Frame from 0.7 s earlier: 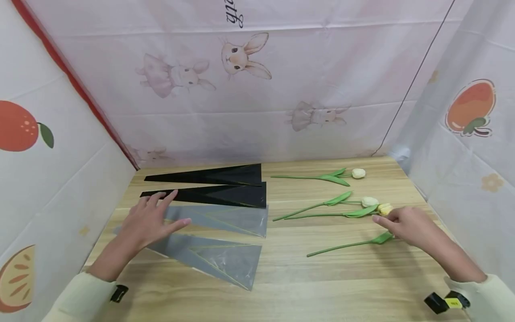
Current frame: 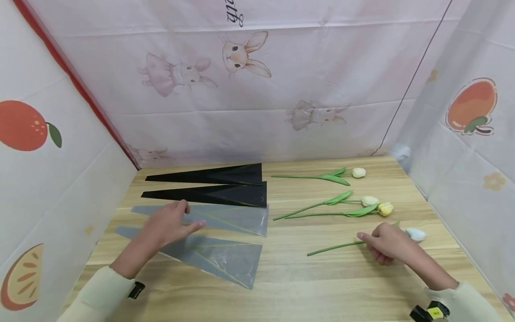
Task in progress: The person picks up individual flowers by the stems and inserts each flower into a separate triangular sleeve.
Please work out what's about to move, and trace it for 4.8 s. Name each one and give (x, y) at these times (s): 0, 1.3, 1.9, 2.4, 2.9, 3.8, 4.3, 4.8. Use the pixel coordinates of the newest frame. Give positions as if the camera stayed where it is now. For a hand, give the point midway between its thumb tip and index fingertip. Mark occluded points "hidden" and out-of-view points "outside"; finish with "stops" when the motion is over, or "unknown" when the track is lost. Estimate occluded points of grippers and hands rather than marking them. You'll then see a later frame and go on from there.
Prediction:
pale blue tulip: (360, 242) (358, 243) (363, 248) (370, 248) (379, 234) (393, 222) (390, 214) (375, 205)
translucent gray triangular sleeve: (208, 255) (208, 255) (208, 257) (206, 251) (205, 251) (206, 250) (205, 249) (202, 246)
left hand: (193, 218) (230, 240) (240, 252) (247, 257) (248, 261) (248, 263) (249, 259) (249, 251)
right hand: (362, 245) (362, 249) (369, 252) (372, 251) (374, 245) (389, 233) (382, 225) (366, 216)

